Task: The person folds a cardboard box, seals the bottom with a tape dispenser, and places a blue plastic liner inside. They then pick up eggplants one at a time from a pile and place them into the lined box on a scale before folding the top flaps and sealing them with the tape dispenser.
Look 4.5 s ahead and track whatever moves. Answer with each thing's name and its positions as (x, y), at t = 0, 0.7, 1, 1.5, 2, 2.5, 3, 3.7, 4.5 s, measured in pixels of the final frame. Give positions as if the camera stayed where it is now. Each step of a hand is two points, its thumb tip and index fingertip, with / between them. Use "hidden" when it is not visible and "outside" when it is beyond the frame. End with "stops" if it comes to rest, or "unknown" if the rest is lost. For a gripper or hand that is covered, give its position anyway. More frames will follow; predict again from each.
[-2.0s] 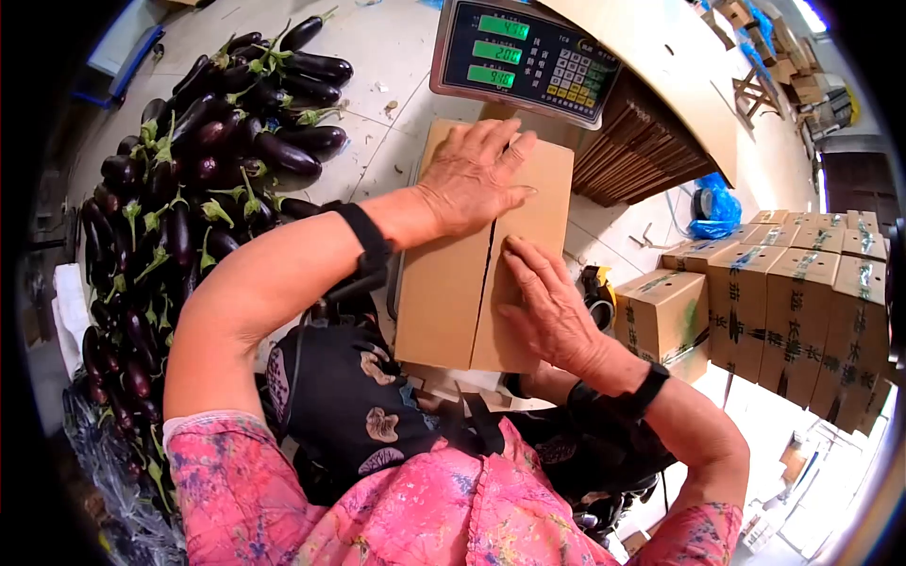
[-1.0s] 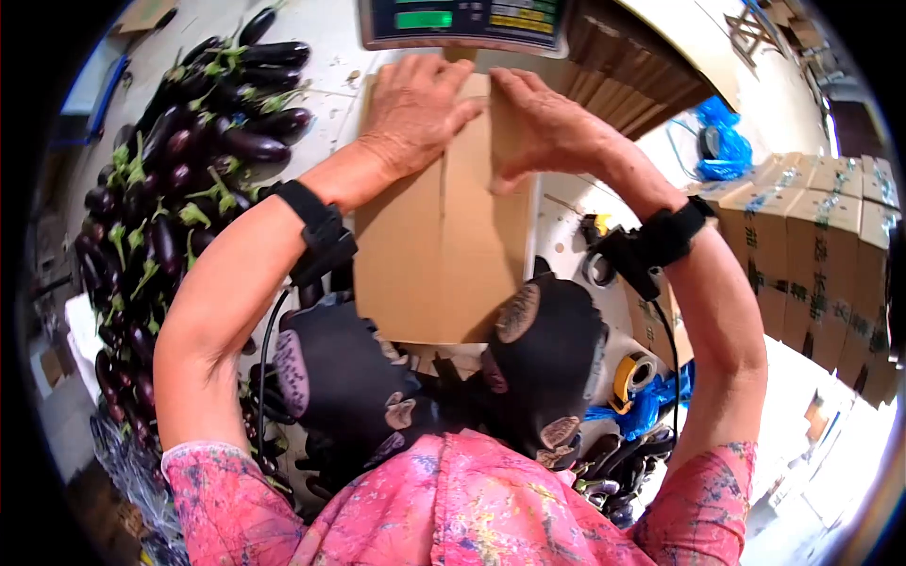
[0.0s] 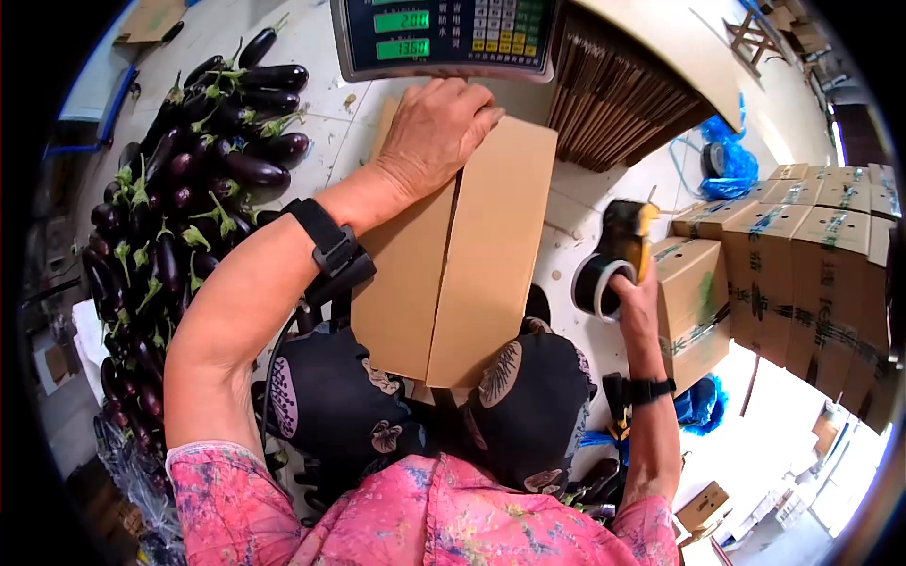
brown cardboard box: (453, 246) (460, 242) (460, 242) (460, 242) (460, 242) (474, 241) (456, 240) (448, 249) (449, 268)
yellow tape dispenser: (619, 258) (529, 201) (423, 231) (437, 242) (462, 237) (465, 243) (464, 246) (463, 242) (471, 238)
left hand: (495, 117)/(485, 106) (424, 122)/(449, 192) (329, 174)/(337, 209) (286, 196)/(291, 213) (346, 210)/(343, 217) (384, 211)/(386, 203) (467, 139)/(471, 102) (538, 165)/(551, 152) (524, 148)/(527, 121)
right hand: (614, 273)/(625, 249) (496, 271)/(555, 164) (468, 291)/(489, 186) (485, 291)/(491, 207) (500, 286)/(500, 207) (511, 287)/(503, 210) (519, 288)/(512, 212) (518, 279)/(508, 214) (521, 276)/(516, 199)

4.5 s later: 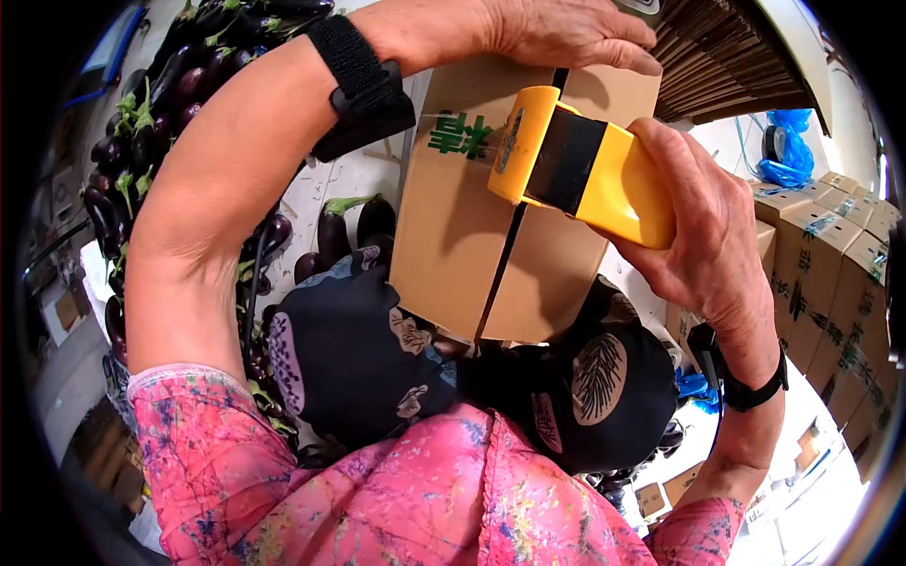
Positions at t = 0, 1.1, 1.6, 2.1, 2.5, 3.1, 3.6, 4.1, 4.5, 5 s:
brown cardboard box: (515, 195) (514, 194) (518, 177) (521, 173) (517, 169) (510, 156) (455, 144) (465, 141) (474, 138) (517, 160)
yellow tape dispenser: (578, 167) (571, 171) (573, 180) (677, 239) (640, 217) (557, 166) (416, 126) (632, 208) (600, 198) (584, 179)
left hand: (644, 76)/(638, 48) (598, 63)/(570, 20) (582, 38)/(564, 27) (577, 36)/(563, 27) (382, 40)/(397, 35) (412, 99)/(441, 108) (376, 89)/(383, 69) (371, 84)/(379, 67) (379, 78)/(418, 93) (423, 93)/(455, 103)
right hand: (618, 223)/(635, 132) (601, 231)/(617, 128) (608, 230)/(629, 154) (682, 273)/(707, 224) (637, 244)/(655, 198) (596, 215)/(626, 165) (472, 164)/(479, 95) (639, 242)/(666, 202) (600, 218)/(615, 180) (613, 232)/(656, 182)

